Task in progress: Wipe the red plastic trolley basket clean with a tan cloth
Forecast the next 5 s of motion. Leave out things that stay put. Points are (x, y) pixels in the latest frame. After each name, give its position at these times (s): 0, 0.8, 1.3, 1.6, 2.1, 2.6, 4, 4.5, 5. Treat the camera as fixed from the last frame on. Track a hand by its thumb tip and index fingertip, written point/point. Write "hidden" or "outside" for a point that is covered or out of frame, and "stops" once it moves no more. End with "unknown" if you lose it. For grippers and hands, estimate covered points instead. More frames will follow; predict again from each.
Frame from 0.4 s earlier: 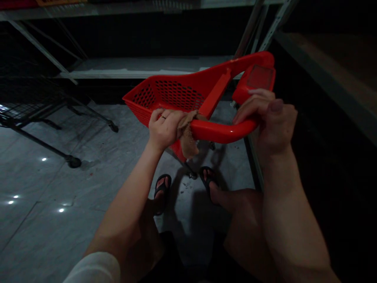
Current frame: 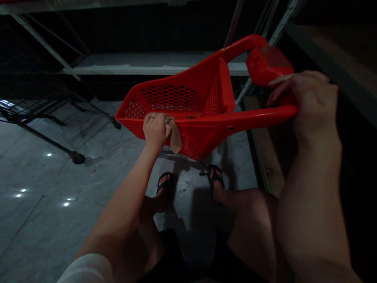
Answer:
red plastic shopping trolley: (197, 110) (192, 109) (180, 110) (179, 109) (178, 107) (180, 109) (206, 96) stops
tan cloth: (174, 134) (202, 140) (143, 142) (148, 138) (192, 118) (149, 146) (193, 132) (234, 110) (218, 113)
left hand: (167, 122)/(168, 120) (194, 130)/(192, 125) (134, 136)/(135, 136) (138, 127)/(139, 129) (189, 120)/(191, 118) (141, 136)/(141, 136) (185, 127)/(184, 132) (183, 132)/(178, 140) (187, 128)/(185, 130)
right hand: (292, 85)/(271, 105) (205, 118)/(206, 123) (213, 106)/(214, 109) (214, 101)/(212, 102) (192, 115)/(195, 120) (197, 118)/(199, 120) (198, 134)/(190, 131) (239, 114)/(246, 102) (219, 113)/(221, 108)

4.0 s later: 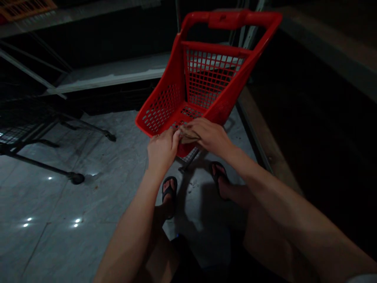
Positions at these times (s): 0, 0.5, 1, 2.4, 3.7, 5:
red plastic shopping trolley: (194, 94) (198, 93) (195, 93) (190, 97) (181, 103) (165, 109)
tan cloth: (187, 134) (226, 104) (210, 110) (194, 138) (211, 117) hidden
left hand: (178, 130)/(179, 135) (177, 135)/(174, 144) (180, 130)/(179, 132) (179, 130)/(171, 134) (171, 136)/(165, 138) (167, 137)/(166, 138)
right hand: (193, 135)/(184, 134) (232, 108)/(237, 94) (211, 109)/(212, 104) (192, 138)/(195, 132) (208, 120)/(208, 109) unknown

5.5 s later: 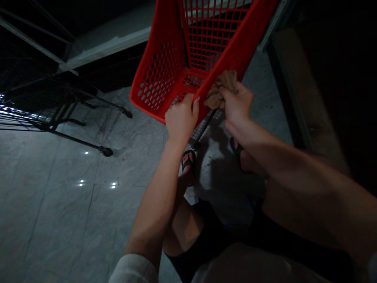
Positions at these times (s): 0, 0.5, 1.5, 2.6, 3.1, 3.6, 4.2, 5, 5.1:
red plastic shopping trolley: (194, 61) (197, 56) (201, 55) (201, 60) (205, 58) (199, 62) (194, 57) (208, 41) (210, 43)
tan cloth: (221, 89) (217, 92) (205, 119) (215, 105) (234, 79) (263, 40) (251, 41) (242, 70) (262, 52)
left hand: (195, 97)/(191, 103) (200, 94)/(194, 105) (198, 91)/(194, 105) (192, 105)/(190, 114) (193, 105)/(192, 116) (194, 109)/(194, 113) (189, 112)/(187, 113) (215, 71)/(212, 68) (215, 72)/(212, 71)
right hand: (219, 89)/(218, 83) (213, 98)/(212, 90) (200, 121)/(201, 115) (211, 97)/(215, 88) unknown

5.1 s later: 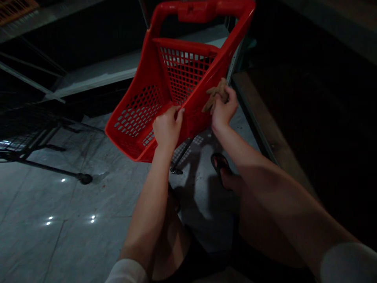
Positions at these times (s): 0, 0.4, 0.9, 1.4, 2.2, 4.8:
red plastic shopping trolley: (174, 92) (178, 96) (177, 96) (175, 95) (174, 98) (152, 99)
tan cloth: (216, 94) (222, 98) (221, 86) (213, 122) (213, 99) (186, 119)
left hand: (180, 111)/(179, 109) (175, 118)/(173, 117) (175, 117)/(172, 115) (175, 116)/(173, 114) (171, 127)/(172, 119) (169, 118)/(172, 122)
right hand: (217, 97)/(220, 86) (221, 102)/(219, 96) (220, 89)/(222, 78) (221, 109)/(213, 111) (208, 102)/(213, 91) (185, 125)/(180, 112)

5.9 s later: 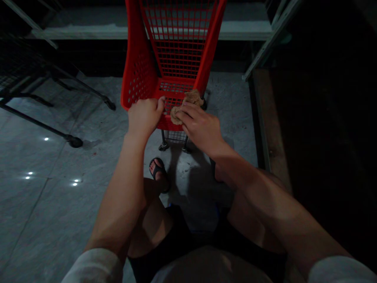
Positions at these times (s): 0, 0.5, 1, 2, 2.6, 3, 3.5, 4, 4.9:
red plastic shopping trolley: (171, 63) (180, 63) (188, 64) (191, 62) (191, 64) (193, 64) (195, 63) (193, 63) (187, 58)
tan cloth: (187, 105) (223, 84) (226, 90) (235, 94) (216, 104) (225, 100) (219, 103) (244, 94) (195, 125)
left hand: (163, 97)/(158, 111) (174, 108)/(178, 105) (193, 112)/(191, 115) (197, 113)/(190, 101) (189, 107)/(189, 87) (190, 106)/(189, 96) (201, 117)/(202, 114) (205, 110)/(199, 111) (195, 104)/(191, 104)
right hand: (183, 120)/(173, 116) (219, 102)/(207, 95) (223, 102)/(212, 101) (228, 105)/(216, 102) (213, 114)/(204, 116) (224, 107)/(218, 109) (216, 114)/(206, 111) (255, 95)/(256, 78) (207, 128)/(201, 121)

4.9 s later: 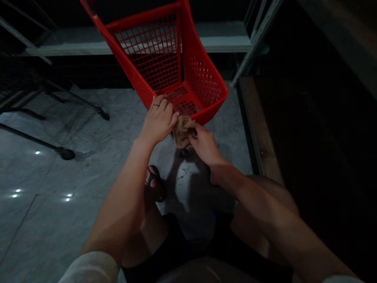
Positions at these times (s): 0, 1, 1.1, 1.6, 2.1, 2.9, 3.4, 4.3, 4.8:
red plastic shopping trolley: (170, 71) (166, 71) (166, 70) (161, 71) (158, 71) (155, 73) (152, 71) (142, 87) (149, 86)
tan cloth: (183, 131) (213, 114) (223, 106) (185, 130) (208, 112) (207, 109) (179, 116) (208, 103) (207, 103)
left hand: (180, 112)/(178, 112) (180, 111)/(177, 111) (180, 110)/(178, 111) (174, 108)/(169, 113) (178, 109)/(174, 114) (178, 103)/(180, 107) (164, 99)/(159, 100) (166, 101)/(162, 102) (163, 104)/(157, 108)
right hand: (194, 133)/(189, 127) (219, 107)/(220, 106) (226, 103)/(228, 101) (183, 128)/(183, 123) (211, 108)/(212, 105) (205, 109)/(204, 102) (171, 127)/(164, 125) (208, 97)/(206, 102) (187, 106)/(185, 103)

